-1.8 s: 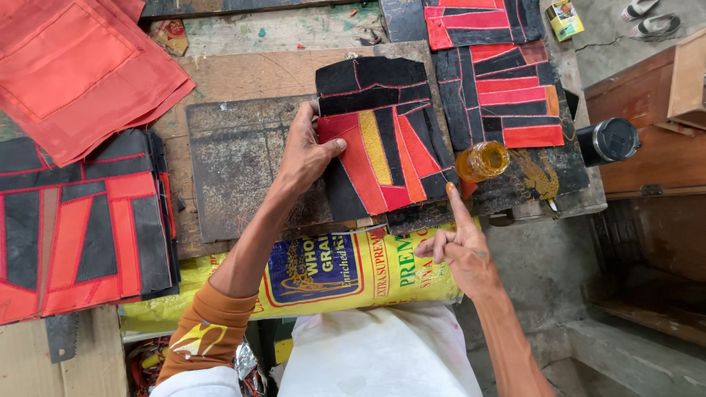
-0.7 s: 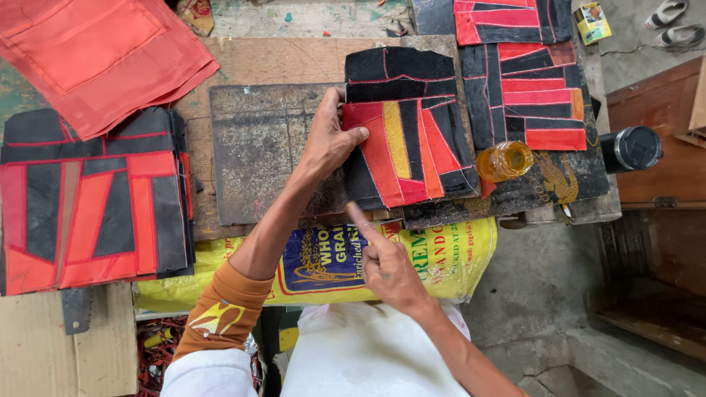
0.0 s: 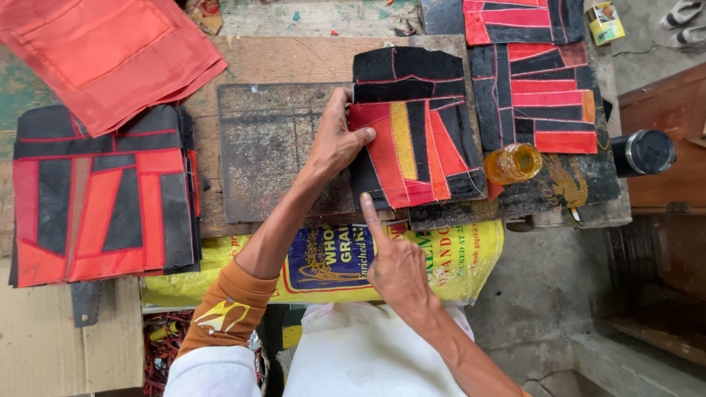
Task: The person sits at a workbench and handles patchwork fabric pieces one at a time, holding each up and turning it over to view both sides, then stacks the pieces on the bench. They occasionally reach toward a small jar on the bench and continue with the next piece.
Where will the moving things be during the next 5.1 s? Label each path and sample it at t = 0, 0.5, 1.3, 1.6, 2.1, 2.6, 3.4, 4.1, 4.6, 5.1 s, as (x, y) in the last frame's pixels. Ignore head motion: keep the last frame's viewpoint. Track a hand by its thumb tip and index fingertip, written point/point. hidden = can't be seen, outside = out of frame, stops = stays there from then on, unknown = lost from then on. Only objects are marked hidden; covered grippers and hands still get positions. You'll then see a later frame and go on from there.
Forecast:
red and black patchwork piece with yellow stripe: (416, 128) (415, 128) (415, 128) (416, 127) (415, 131) (415, 136) (408, 136) (402, 138) stops
left hand: (374, 131)/(366, 102) (374, 131)/(365, 103) (373, 131)/(365, 106) (373, 131)/(365, 104) (384, 75)/(357, 45) (400, 77)/(393, 63) (349, 153)/(339, 124) (345, 149)/(330, 131) (345, 151)/(331, 133) (339, 151)/(326, 137)
right hand: (385, 258)/(370, 196) (430, 256)/(430, 197) (470, 228)/(476, 169) (386, 257)/(371, 192) (443, 251)/(422, 194) (539, 194)/(518, 164) (547, 208)/(538, 167) (462, 246)/(479, 187) (423, 254)/(432, 192) (377, 260)/(370, 197)

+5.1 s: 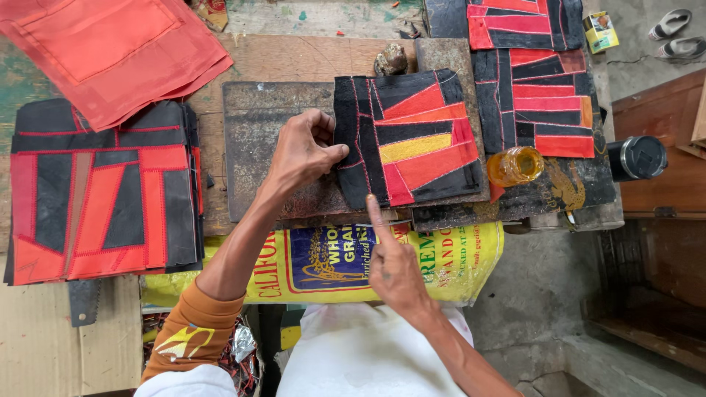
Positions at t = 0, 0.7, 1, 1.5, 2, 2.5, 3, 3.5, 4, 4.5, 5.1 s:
right hand: (381, 259)/(375, 196) (424, 244)/(424, 178) (380, 257)/(361, 192) (466, 235)/(477, 178) (466, 233)/(467, 173) (447, 241)/(450, 179) (559, 194)/(543, 172) (568, 183)/(544, 173) (459, 249)/(475, 187) (444, 240)/(462, 179) (401, 246)/(402, 183)

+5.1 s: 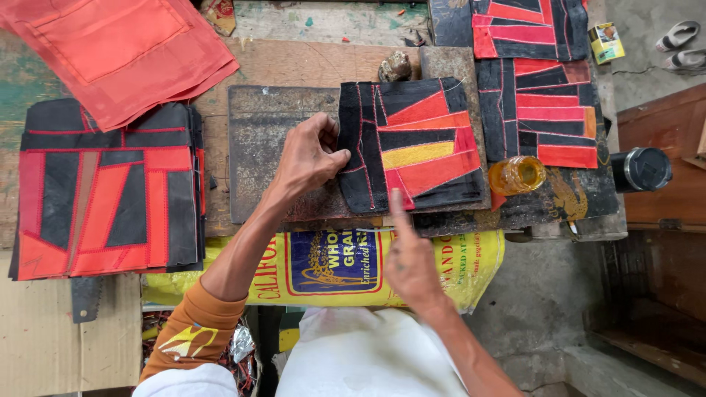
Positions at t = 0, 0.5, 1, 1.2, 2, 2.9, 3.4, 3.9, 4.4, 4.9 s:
red and black patchwork piece with yellow stripe: (410, 144) (410, 145) (411, 145) (411, 144) (411, 144) (413, 142) (409, 119) (429, 128) (420, 140) (419, 136)
left hand: (344, 152)/(332, 139) (343, 153)/(333, 141) (344, 152)/(333, 140) (343, 152)/(333, 140) (355, 141)/(338, 129) (425, 103)/(413, 75) (395, 74)/(420, 55) (386, 131)/(394, 90) (381, 142)/(382, 108) (379, 136)/(379, 103)
right hand: (400, 253)/(403, 191) (384, 264)/(358, 203) (390, 263)/(364, 208) (384, 257)/(355, 202) (482, 241)/(482, 184) (507, 220)/(473, 190) (553, 206)/(532, 174) (558, 206)/(538, 172) (570, 221)/(537, 200) (461, 258)/(473, 198)

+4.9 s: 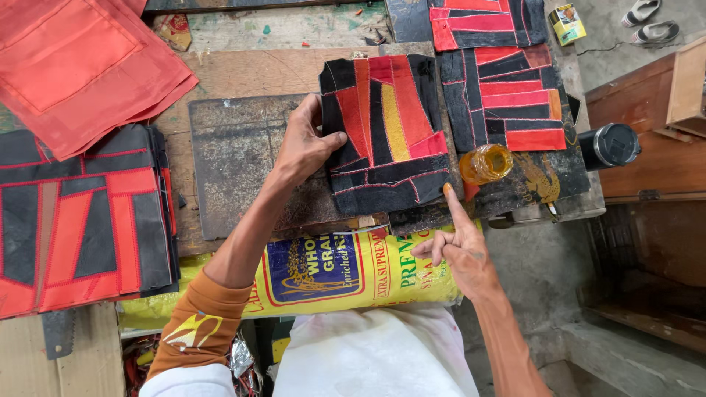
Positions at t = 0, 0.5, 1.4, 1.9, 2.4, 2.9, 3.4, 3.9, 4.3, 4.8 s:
right hand: (439, 251)/(446, 190) (421, 259)/(426, 197) (380, 258)/(367, 198) (377, 257)/(363, 197) (434, 235)/(435, 176) (430, 246)/(429, 186) (515, 186)/(501, 167) (545, 175)/(528, 170) (416, 265)/(411, 205) (420, 249)/(430, 190)

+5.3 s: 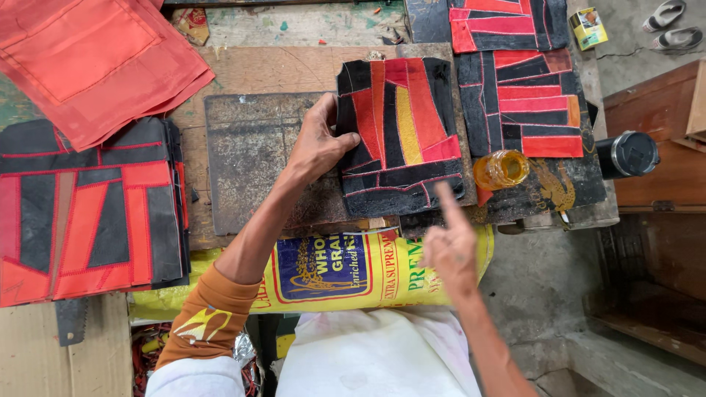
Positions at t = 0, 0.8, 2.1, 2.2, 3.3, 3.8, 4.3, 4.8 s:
red and black patchwork piece with yellow stripe: (399, 136) (401, 134) (400, 137) (402, 137) outside outside outside outside
left hand: (358, 137)/(357, 106) (358, 138)/(357, 107) (358, 139)/(359, 106) (359, 138)/(360, 104) outside outside outside (17, 54)/(12, 48)
right hand: (436, 243)/(443, 186) (418, 252)/(412, 192) (459, 232)/(454, 181) (444, 232)/(439, 183) unknown

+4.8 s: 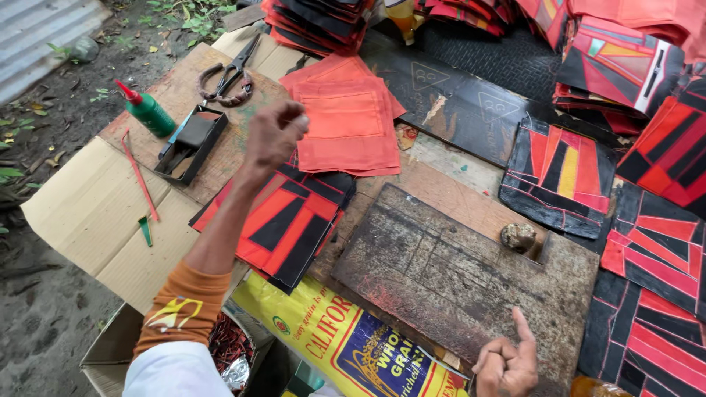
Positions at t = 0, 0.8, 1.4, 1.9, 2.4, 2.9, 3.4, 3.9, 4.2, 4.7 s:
red and black patchwork piece with yellow stripe: (559, 176) (559, 176) (559, 176) (559, 176) (573, 182) stops
red and black patchwork piece with brown stripe: (276, 218) (271, 209) (414, 288) (426, 301) (426, 301) (426, 301) (426, 301) (421, 295) (412, 289) (415, 289)
left hand: (305, 119)/(304, 114) (311, 219)/(315, 201) (392, 226)/(429, 214) (559, 189)/(567, 186) (570, 192)/(581, 180) (574, 192)/(579, 184) (578, 186)/(588, 178) (409, 252)/(419, 206) (393, 263)/(399, 223) (402, 268)/(397, 247)
right hand: (499, 353)/(520, 313) (502, 357)/(516, 317) outside/(649, 395) outside/(699, 200) (641, 188)/(624, 161) (656, 188)/(631, 169) outside/(704, 160) outside outside outside

